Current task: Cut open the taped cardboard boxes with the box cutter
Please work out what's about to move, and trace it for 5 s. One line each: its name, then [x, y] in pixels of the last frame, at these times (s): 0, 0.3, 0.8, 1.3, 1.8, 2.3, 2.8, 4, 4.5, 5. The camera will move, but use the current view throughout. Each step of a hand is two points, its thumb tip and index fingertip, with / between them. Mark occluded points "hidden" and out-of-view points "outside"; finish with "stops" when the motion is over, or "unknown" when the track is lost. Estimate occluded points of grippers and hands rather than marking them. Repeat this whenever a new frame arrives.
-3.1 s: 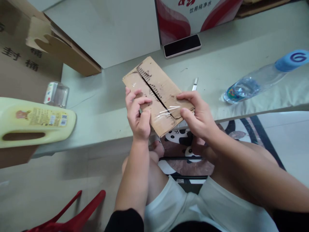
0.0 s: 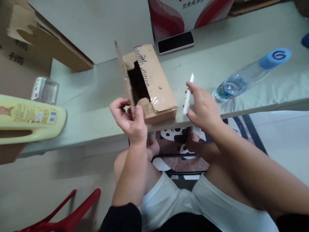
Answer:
small brown cardboard box: [147, 84] [141, 79] [152, 78] [155, 78] [160, 76] [159, 83] [158, 83] [149, 84] [149, 85] [147, 86]
white box cutter: [188, 95] [186, 72] stops
left hand: [139, 108]/[127, 103] [117, 102]/[114, 96] unknown
right hand: [186, 106]/[185, 86] [184, 107]/[181, 93] [181, 107]/[177, 91] [178, 106]/[174, 96] [178, 106]/[176, 100] [173, 111]/[175, 101] [174, 111]/[175, 107] [172, 114]/[172, 112] stops

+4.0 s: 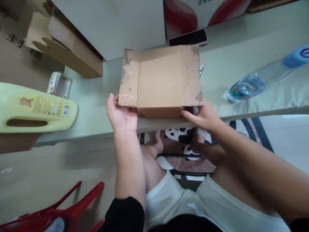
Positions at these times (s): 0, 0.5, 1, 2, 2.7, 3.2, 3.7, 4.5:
small brown cardboard box: [161, 81] [161, 81] [158, 82] [157, 81] [163, 78] [168, 84] [162, 89] [153, 90]
left hand: [114, 91]/[122, 95] [124, 94]/[123, 97] [121, 95]/[124, 97] unknown
right hand: [182, 111]/[181, 110] [181, 112]/[180, 110] [181, 111]/[180, 109] [183, 110]/[183, 109] [200, 91]/[201, 98] [208, 86]/[209, 95] [205, 91]/[207, 94] [204, 92]/[202, 88]

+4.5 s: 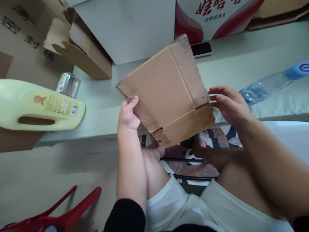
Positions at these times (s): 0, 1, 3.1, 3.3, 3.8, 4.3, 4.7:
small brown cardboard box: [166, 93] [188, 109] outside outside outside hidden hidden
left hand: [139, 96]/[139, 93] [167, 101]/[166, 98] [113, 96]/[126, 96] [112, 95]/[125, 95] [105, 100]/[117, 100] [96, 106]/[103, 105] [90, 110]/[94, 109]
right hand: [213, 96]/[210, 93] [227, 97]/[218, 87] outside outside/[293, 12] outside [103, 73]/[97, 66] [84, 65]/[83, 62]

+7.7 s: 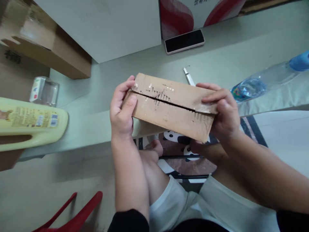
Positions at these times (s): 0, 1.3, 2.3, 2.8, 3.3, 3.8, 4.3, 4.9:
white box cutter: [189, 77] [189, 77] [189, 77] [189, 77] [189, 77] [195, 85] [256, 119] [225, 122]
taller brown cardboard box with clear tape: [171, 108] [184, 100] [177, 56] [171, 85] [174, 86] [169, 87] stops
left hand: [136, 96]/[135, 86] [145, 99]/[150, 84] [141, 86]/[157, 96] [158, 96]/[154, 94] unknown
right hand: [219, 104]/[200, 104] [220, 98]/[216, 82] [218, 116]/[209, 74] [215, 115]/[196, 95] [213, 109]/[197, 97] [198, 101]/[196, 98] [239, 143]/[229, 126] [223, 131]/[214, 127]

